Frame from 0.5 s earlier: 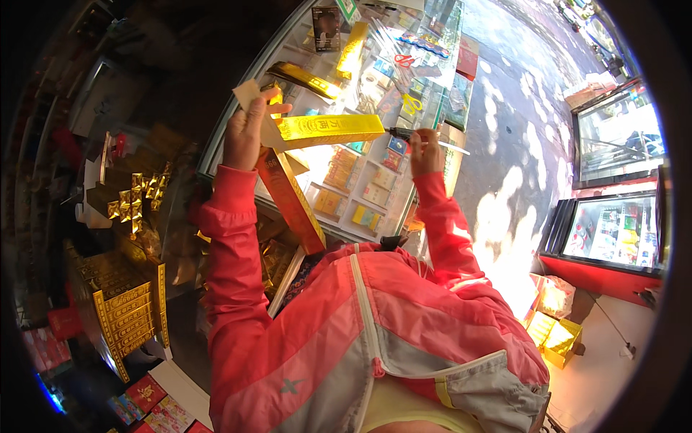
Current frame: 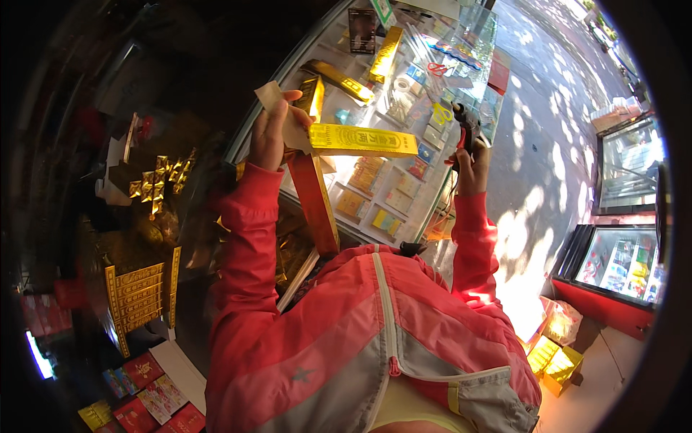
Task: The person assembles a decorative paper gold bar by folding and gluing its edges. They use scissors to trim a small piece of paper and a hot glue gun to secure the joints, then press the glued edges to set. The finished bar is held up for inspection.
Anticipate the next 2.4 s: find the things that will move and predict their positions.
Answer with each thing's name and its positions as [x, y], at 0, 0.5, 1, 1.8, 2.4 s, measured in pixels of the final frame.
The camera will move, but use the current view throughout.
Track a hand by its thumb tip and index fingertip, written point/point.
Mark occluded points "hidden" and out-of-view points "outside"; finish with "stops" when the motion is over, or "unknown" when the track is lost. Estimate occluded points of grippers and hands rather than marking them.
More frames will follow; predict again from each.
black hot glue gun: [465, 130] [376, 112] [371, 107] [382, 112] [380, 119]
small cardboard strip: [282, 115] [276, 115] [273, 117] [268, 121] [264, 124]
left hand: [281, 100]/[298, 94] [264, 99]/[286, 88] [258, 102]/[281, 86] [287, 102]/[298, 95] [298, 121]/[287, 109]
right hand: [461, 150]/[462, 141] [364, 139]/[365, 124] [363, 136]/[366, 123] [370, 141]/[372, 130] [366, 150]/[364, 136]

